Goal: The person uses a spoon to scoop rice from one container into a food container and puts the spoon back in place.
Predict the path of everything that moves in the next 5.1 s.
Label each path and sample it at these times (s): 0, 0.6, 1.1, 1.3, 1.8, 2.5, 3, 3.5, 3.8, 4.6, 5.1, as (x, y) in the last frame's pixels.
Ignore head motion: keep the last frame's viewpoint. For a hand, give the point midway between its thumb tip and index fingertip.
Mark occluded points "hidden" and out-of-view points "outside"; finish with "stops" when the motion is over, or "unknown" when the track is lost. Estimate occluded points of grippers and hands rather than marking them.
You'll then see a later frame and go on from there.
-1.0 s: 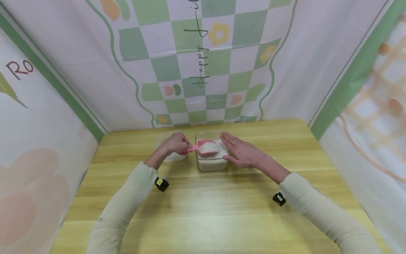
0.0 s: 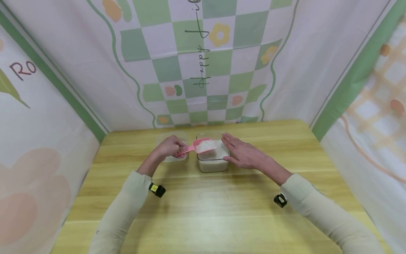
pink plastic scoop: (197, 147) (185, 146) (171, 147) (167, 147) (163, 148) (162, 150) (159, 151) (158, 150) (157, 150) (157, 148) (158, 145)
left hand: (194, 151) (184, 151) (170, 153) (167, 153) (164, 153) (162, 155) (160, 154) (158, 154) (157, 154) (157, 152) (157, 150)

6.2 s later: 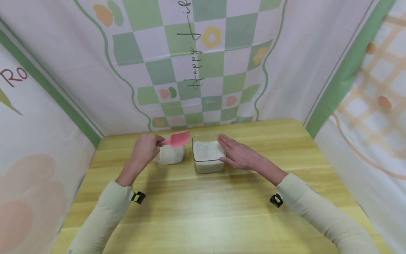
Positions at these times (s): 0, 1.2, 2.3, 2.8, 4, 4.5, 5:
pink plastic scoop: (174, 140) (203, 147) (206, 149) (202, 149) (192, 148) (184, 145) (172, 144)
left hand: (172, 142) (202, 145) (209, 148) (198, 149) (190, 154) (182, 152) (170, 151)

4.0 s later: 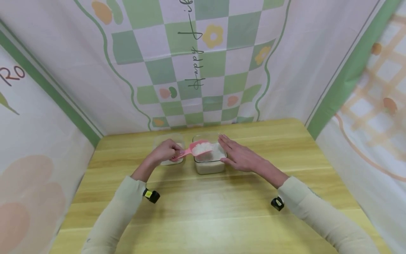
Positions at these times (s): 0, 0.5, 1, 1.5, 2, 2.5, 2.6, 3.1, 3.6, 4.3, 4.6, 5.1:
pink plastic scoop: (193, 149) (185, 146) (172, 145) (161, 146) (161, 146) (162, 145) (162, 145) (162, 147) (163, 149) (159, 151) (158, 151) (156, 149)
left hand: (190, 155) (182, 153) (171, 152) (162, 153) (163, 152) (165, 151) (165, 151) (165, 152) (165, 153) (158, 153) (156, 152) (155, 151)

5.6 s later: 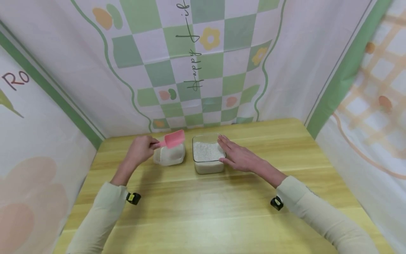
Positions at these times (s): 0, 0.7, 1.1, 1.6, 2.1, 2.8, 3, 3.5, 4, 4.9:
pink plastic scoop: (169, 141) (193, 141) (201, 143) (210, 146) (212, 149) (206, 151) (205, 152) (202, 152) (199, 153) (196, 152)
left hand: (169, 145) (190, 142) (198, 142) (220, 145) (216, 146) (209, 153) (204, 151) (200, 151) (197, 154) (194, 158)

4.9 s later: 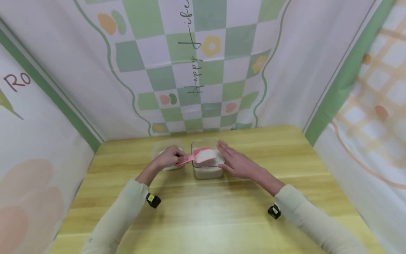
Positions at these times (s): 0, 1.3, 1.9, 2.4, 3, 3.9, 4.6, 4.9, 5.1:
pink plastic scoop: (195, 156) (168, 155) (157, 153) (157, 152) (155, 151) stops
left hand: (194, 162) (167, 163) (159, 160) (159, 160) (157, 159) (156, 157) (152, 157) stops

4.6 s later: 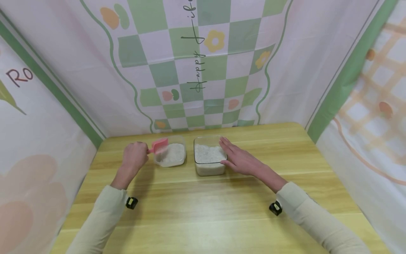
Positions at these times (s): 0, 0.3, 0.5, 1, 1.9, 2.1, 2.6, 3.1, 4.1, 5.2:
pink plastic scoop: (157, 146) (157, 146) (157, 146) (157, 145) (180, 139) (188, 138) (204, 142) (210, 149) (207, 152) (201, 151)
left hand: (155, 153) (155, 153) (155, 153) (155, 151) (179, 145) (184, 141) (203, 139) (214, 144) (206, 149) (197, 152)

